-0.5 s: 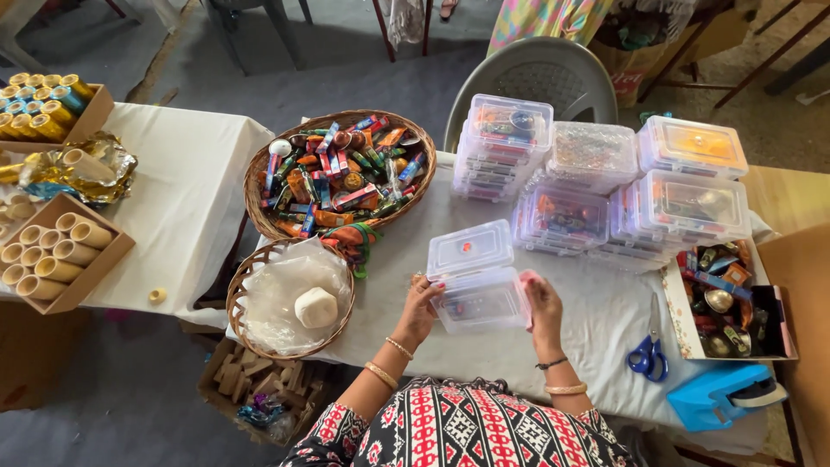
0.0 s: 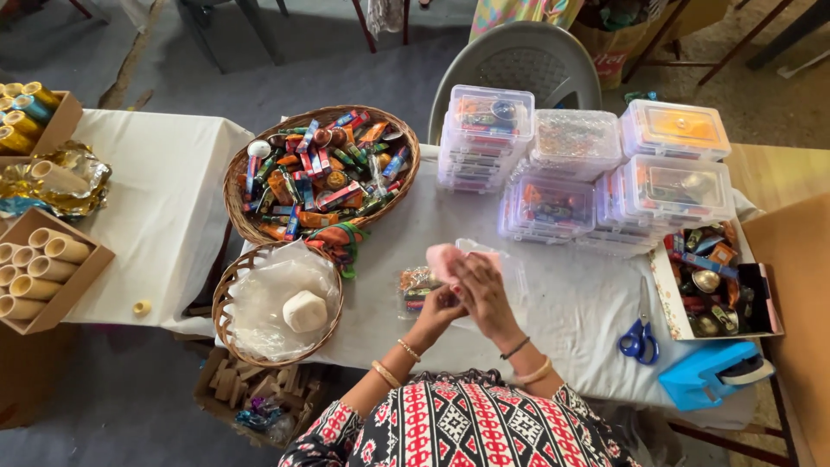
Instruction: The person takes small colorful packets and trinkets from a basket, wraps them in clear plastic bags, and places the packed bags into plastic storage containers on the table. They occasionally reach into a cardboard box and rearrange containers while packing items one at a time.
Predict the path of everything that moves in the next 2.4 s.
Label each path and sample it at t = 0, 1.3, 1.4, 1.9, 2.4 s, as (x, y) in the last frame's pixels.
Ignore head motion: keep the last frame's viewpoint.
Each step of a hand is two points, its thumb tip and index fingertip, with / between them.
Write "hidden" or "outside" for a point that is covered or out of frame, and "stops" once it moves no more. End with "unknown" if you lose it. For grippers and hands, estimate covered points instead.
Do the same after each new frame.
clear plastic container with hinged lid: (495, 283) (469, 283) (492, 274) (472, 286) (429, 284)
pink cloth: (445, 262) (490, 306) (479, 300) (464, 309) (487, 317)
left hand: (471, 310)/(470, 292) (439, 283)/(435, 275) (440, 285)/(432, 274) (448, 292)/(457, 293) (400, 290)/(408, 291)
right hand: (456, 287)/(456, 261) (512, 305)/(498, 291) (489, 318)/(485, 308) (466, 324)/(460, 310) (490, 321)/(482, 313)

